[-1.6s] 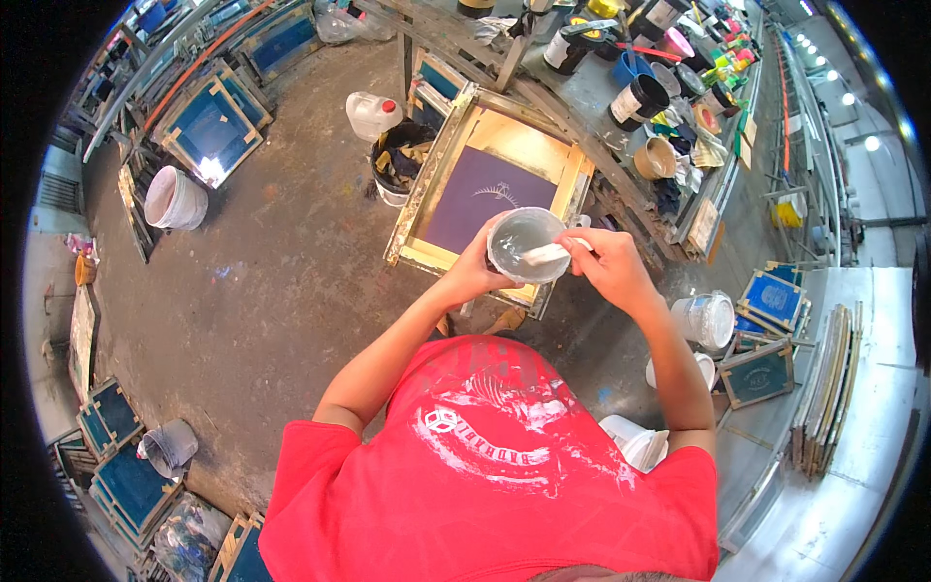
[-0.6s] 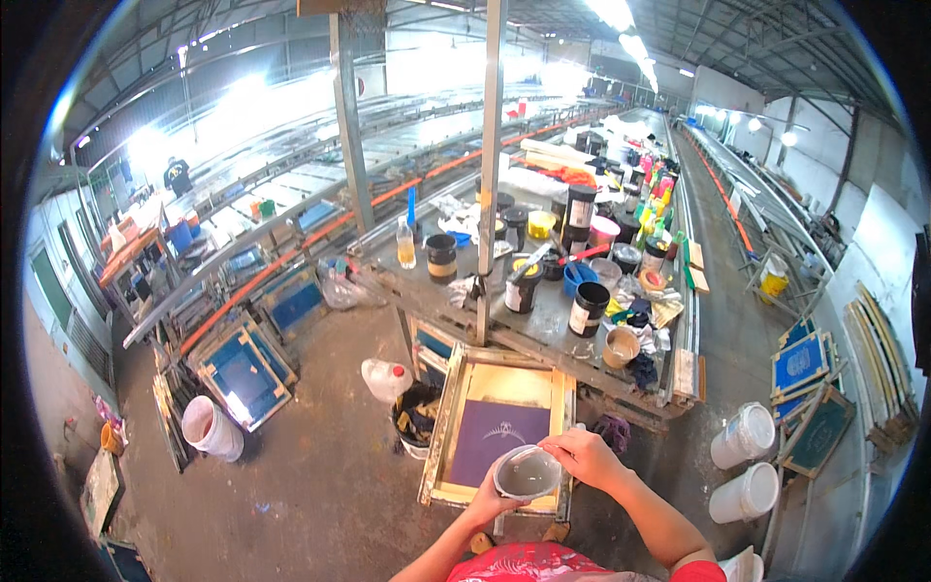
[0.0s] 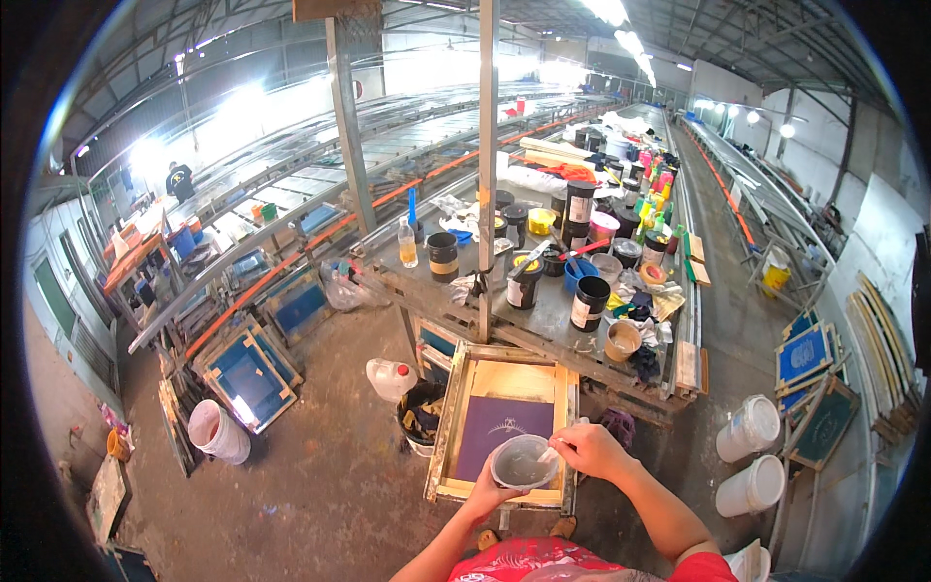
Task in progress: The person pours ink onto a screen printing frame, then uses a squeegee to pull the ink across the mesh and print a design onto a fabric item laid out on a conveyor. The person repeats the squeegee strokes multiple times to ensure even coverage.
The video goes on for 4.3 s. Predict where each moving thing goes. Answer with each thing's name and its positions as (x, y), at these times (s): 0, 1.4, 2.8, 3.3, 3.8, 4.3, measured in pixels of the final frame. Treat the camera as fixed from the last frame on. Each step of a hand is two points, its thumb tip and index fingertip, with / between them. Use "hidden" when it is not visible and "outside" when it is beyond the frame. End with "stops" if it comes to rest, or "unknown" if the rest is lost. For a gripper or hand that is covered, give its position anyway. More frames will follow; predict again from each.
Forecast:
white stirring spatula: (550, 454) (530, 463) (524, 443) (534, 439) (540, 456) (528, 464)
right hand: (555, 445)/(554, 442) (532, 458)/(530, 456) (541, 443)/(537, 436) (547, 439)/(545, 434) (542, 446)/(540, 444) (534, 457)/(531, 451)

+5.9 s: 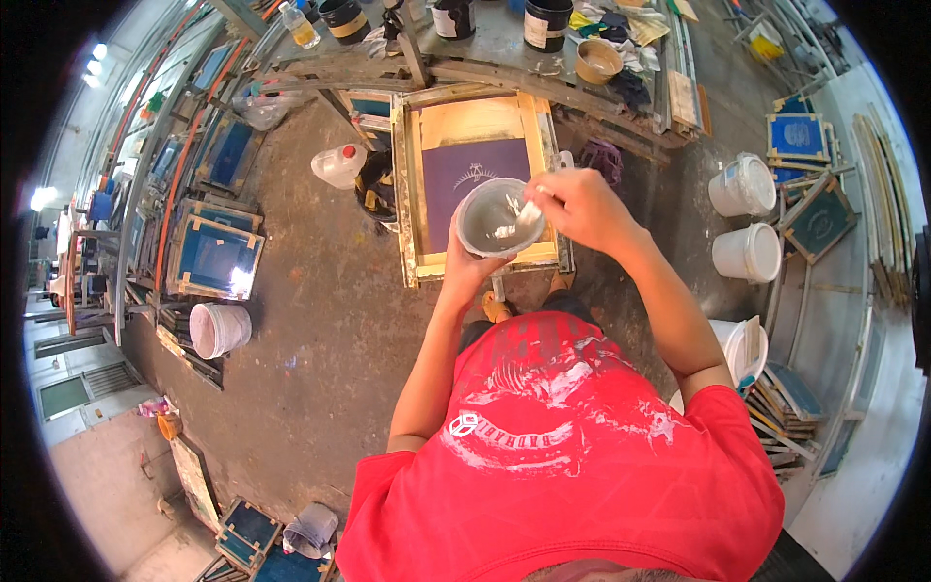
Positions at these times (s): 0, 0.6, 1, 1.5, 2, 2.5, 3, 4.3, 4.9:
clear plastic ink cup: (500, 218) (502, 223) (494, 222) (496, 232) (490, 222) (496, 233) (456, 233) (444, 228) (436, 220)
white stirring spatula: (531, 210) (501, 200) (497, 197) (483, 213) (498, 199) (516, 215) (526, 215) (468, 205) (469, 208)
left hand: (517, 255)/(479, 198) (518, 259)/(479, 200) (505, 261)/(470, 200) (500, 271)/(480, 205) (496, 257)/(472, 206) (488, 256)/(471, 217) (444, 256)/(423, 220) (436, 260)/(412, 210) (446, 250)/(419, 210)
right hand: (529, 193)/(527, 186) (514, 216)/(507, 211) (516, 229)/(508, 221) (515, 228)/(503, 223) (519, 200)/(514, 197) (556, 210)/(551, 200) (563, 212)/(560, 208) (495, 203)/(492, 197) (491, 217)/(486, 210)

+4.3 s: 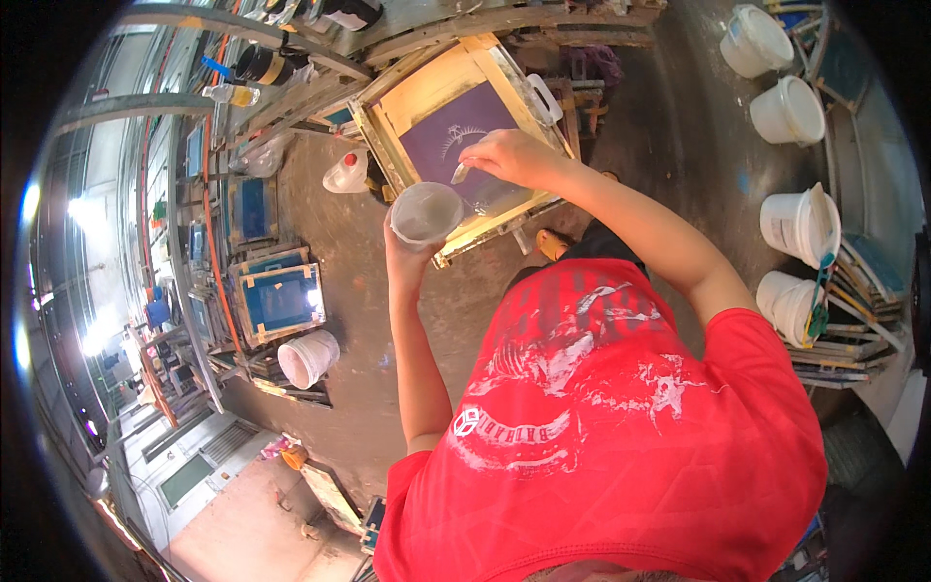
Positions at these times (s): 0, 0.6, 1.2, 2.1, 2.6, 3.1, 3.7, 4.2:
clear plastic ink cup: (426, 214) (423, 206) (444, 140) outside stops
white stirring spatula: (461, 170) (456, 176) (481, 115) outside stops
wooden squeegee: outside outside outside outside (582, 24) (511, 372) (515, 460) (522, 378)
left hand: (444, 239)/(404, 202) (456, 223)/(416, 196) (481, 158)/(439, 139) (459, 71)/(423, 83) (538, 65)/(521, 37) (525, 335)/(516, 325) (510, 412)/(510, 383) (517, 359)/(526, 342)
right hand: (470, 165)/(467, 159) (467, 184)/(461, 178) (458, 101)/(470, 93) outside (619, 28)/(607, 40) (574, 307)/(561, 300) (545, 398)/(532, 392) (540, 316)/(530, 311)

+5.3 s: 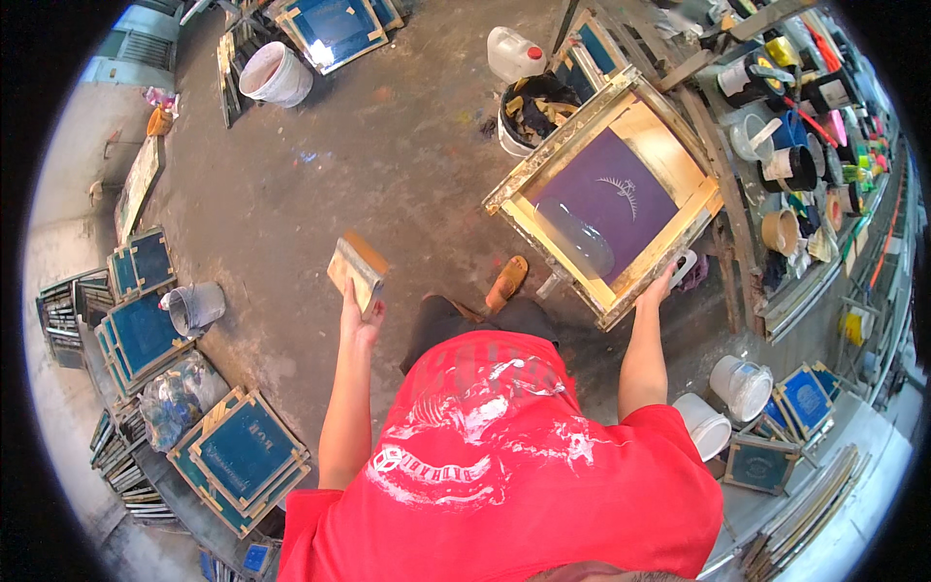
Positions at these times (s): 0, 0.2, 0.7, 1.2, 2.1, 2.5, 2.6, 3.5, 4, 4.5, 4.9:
screen printing frame with purple mesh: (605, 199) (597, 204) (505, 93) outside outside outside outside outside outside outside outside
wooden squeegee: (358, 271) (395, 214) (375, 114) (301, 27) outside outside outside outside outside hidden hidden
left hand: (348, 277)/(362, 277) (383, 222)/(395, 223) (358, 112)/(371, 121) (291, 28)/(302, 36) outside outside outside outside outside unknown
right hand: (675, 260)/(662, 268) (668, 264)/(655, 268) (601, 137)/(586, 142) outside outside outside outside outside outside outside unknown

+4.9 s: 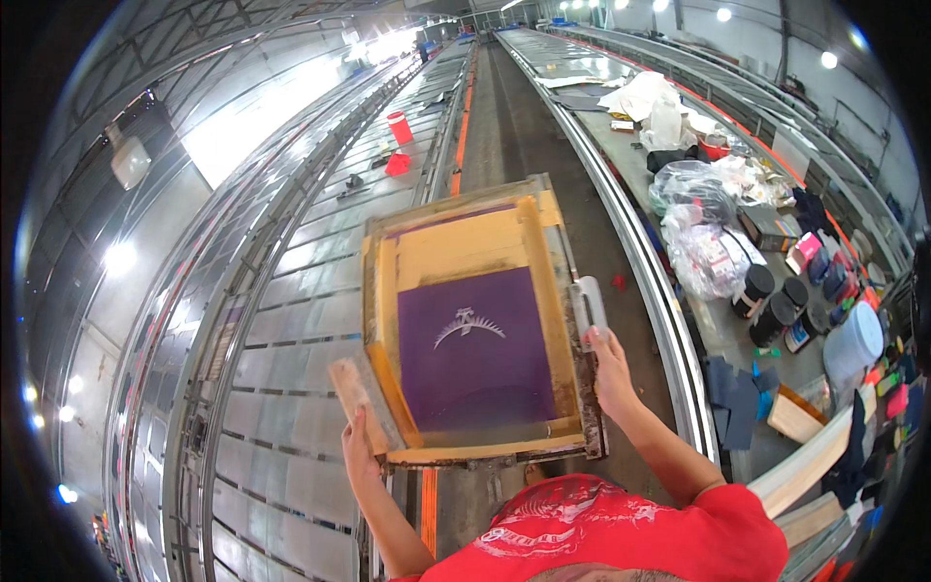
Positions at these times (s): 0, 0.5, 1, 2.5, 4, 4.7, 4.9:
screen printing frame with purple mesh: (473, 327) (533, 228) (491, 187) (479, 103) (480, 71) (524, 58) (535, 59)
wooden squeegee: (370, 402) (454, 242) (429, 209) (448, 113) (456, 75) (503, 55) (519, 55)
left hand: (359, 408)/(369, 408) (440, 238)/(443, 250) (422, 204)/(424, 215) (445, 110)/(445, 118) (454, 72)/(454, 78) (501, 54)/(502, 58) (516, 53)/(517, 57)
right hand: (598, 331)/(588, 343) (614, 238)/(606, 246) (548, 165)/(546, 172) (510, 87)/(511, 90) (498, 59)/(499, 61) (534, 55)/(539, 58) (546, 58)/(550, 61)

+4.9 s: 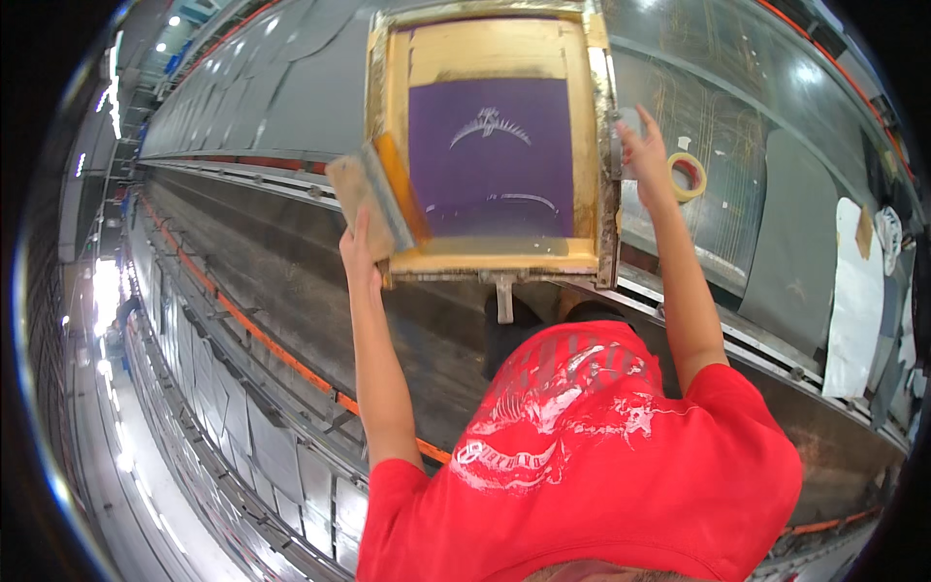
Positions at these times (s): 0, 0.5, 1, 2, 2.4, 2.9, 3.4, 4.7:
screen printing frame with purple mesh: (490, 143) (543, 138) (535, 138) (528, 133) (528, 133) (528, 133) (528, 133) (414, 114)
wooden squeegee: (377, 198) (462, 158) (456, 145) (532, 117) (531, 147) (550, 106) (520, 187) (397, 164)
left hand: (366, 209)/(373, 207) (446, 154)/(453, 166) (448, 156)/(449, 154) (516, 113)/(528, 106) (507, 151)/(529, 141) (522, 107)/(536, 97) (495, 197)/(514, 180) (369, 176)/(386, 155)
right hand: (617, 128)/(620, 121) (651, 143)/(656, 144) (632, 148)/(641, 147) (594, 110)/(609, 94) (560, 172)/(557, 149) (575, 125)/(574, 108) (549, 215)/(554, 190) (485, 110)/(489, 110)

